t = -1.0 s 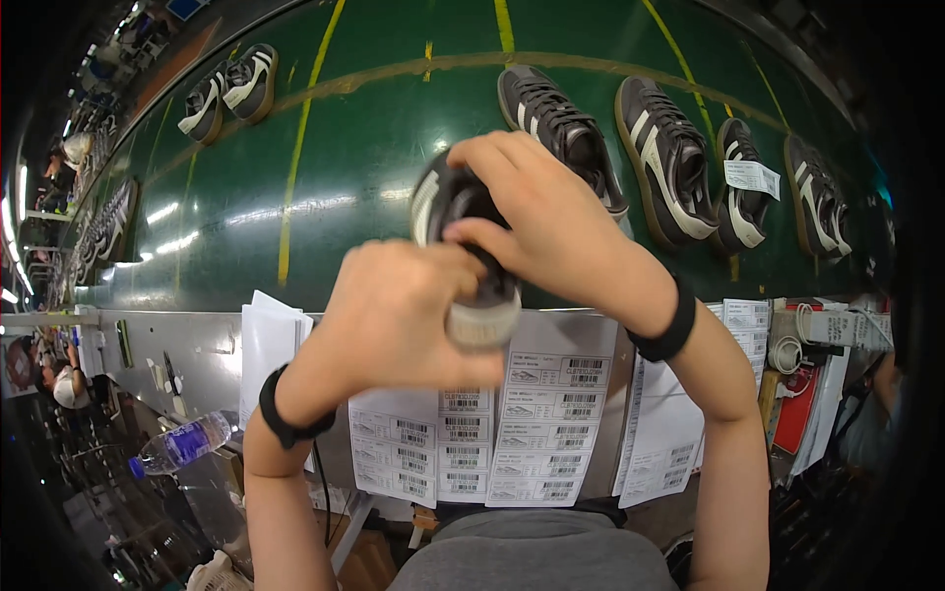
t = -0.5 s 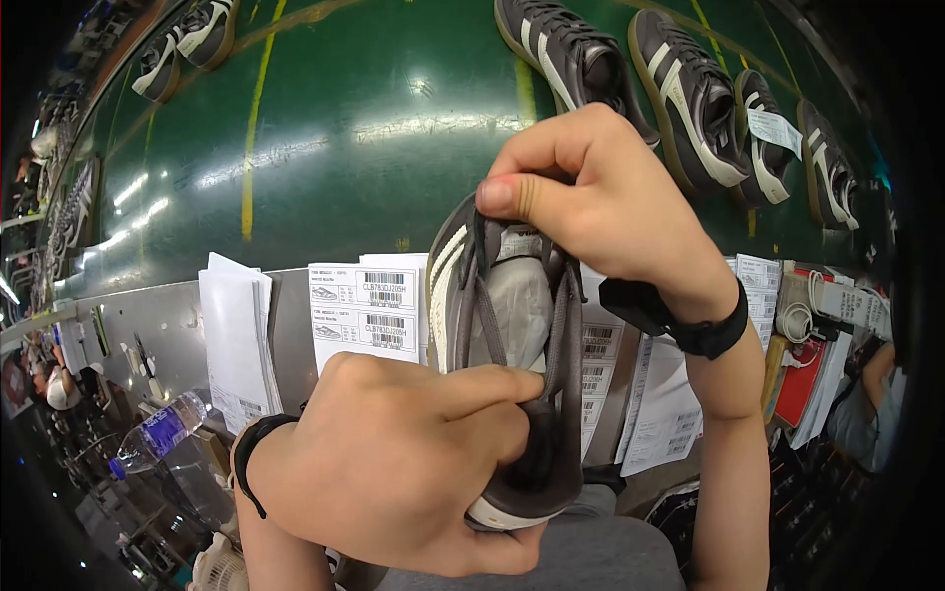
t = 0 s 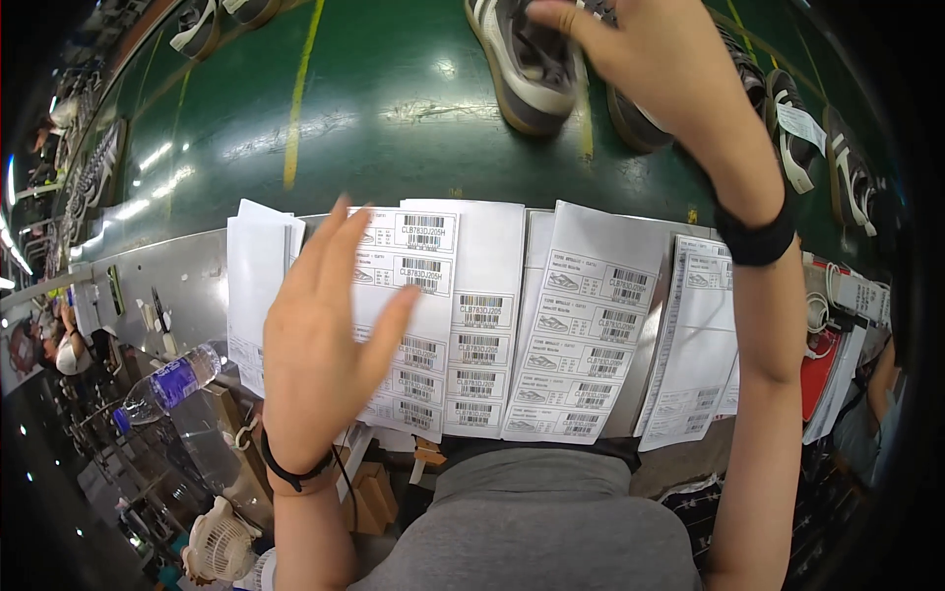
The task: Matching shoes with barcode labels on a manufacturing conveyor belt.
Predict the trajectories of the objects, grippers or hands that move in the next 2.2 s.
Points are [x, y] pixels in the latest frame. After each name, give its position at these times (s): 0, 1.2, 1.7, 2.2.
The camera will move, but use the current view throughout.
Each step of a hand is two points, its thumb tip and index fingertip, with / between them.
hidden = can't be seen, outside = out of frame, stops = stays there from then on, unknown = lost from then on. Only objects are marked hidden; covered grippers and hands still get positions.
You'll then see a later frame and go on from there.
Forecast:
sheet of barcode labels: [399, 322] [467, 392] [560, 351] [377, 285]
single barcode label: [402, 273] [419, 335] [515, 359] [604, 378]
left hand: [407, 308]/[357, 223] [366, 361]/[311, 267] [483, 371]/[424, 302] [350, 275]/[322, 229]
right hand: [544, 43]/[533, 5] [611, 375]/[632, 327] [580, 339]/[694, 267] [661, 368]/[683, 365]

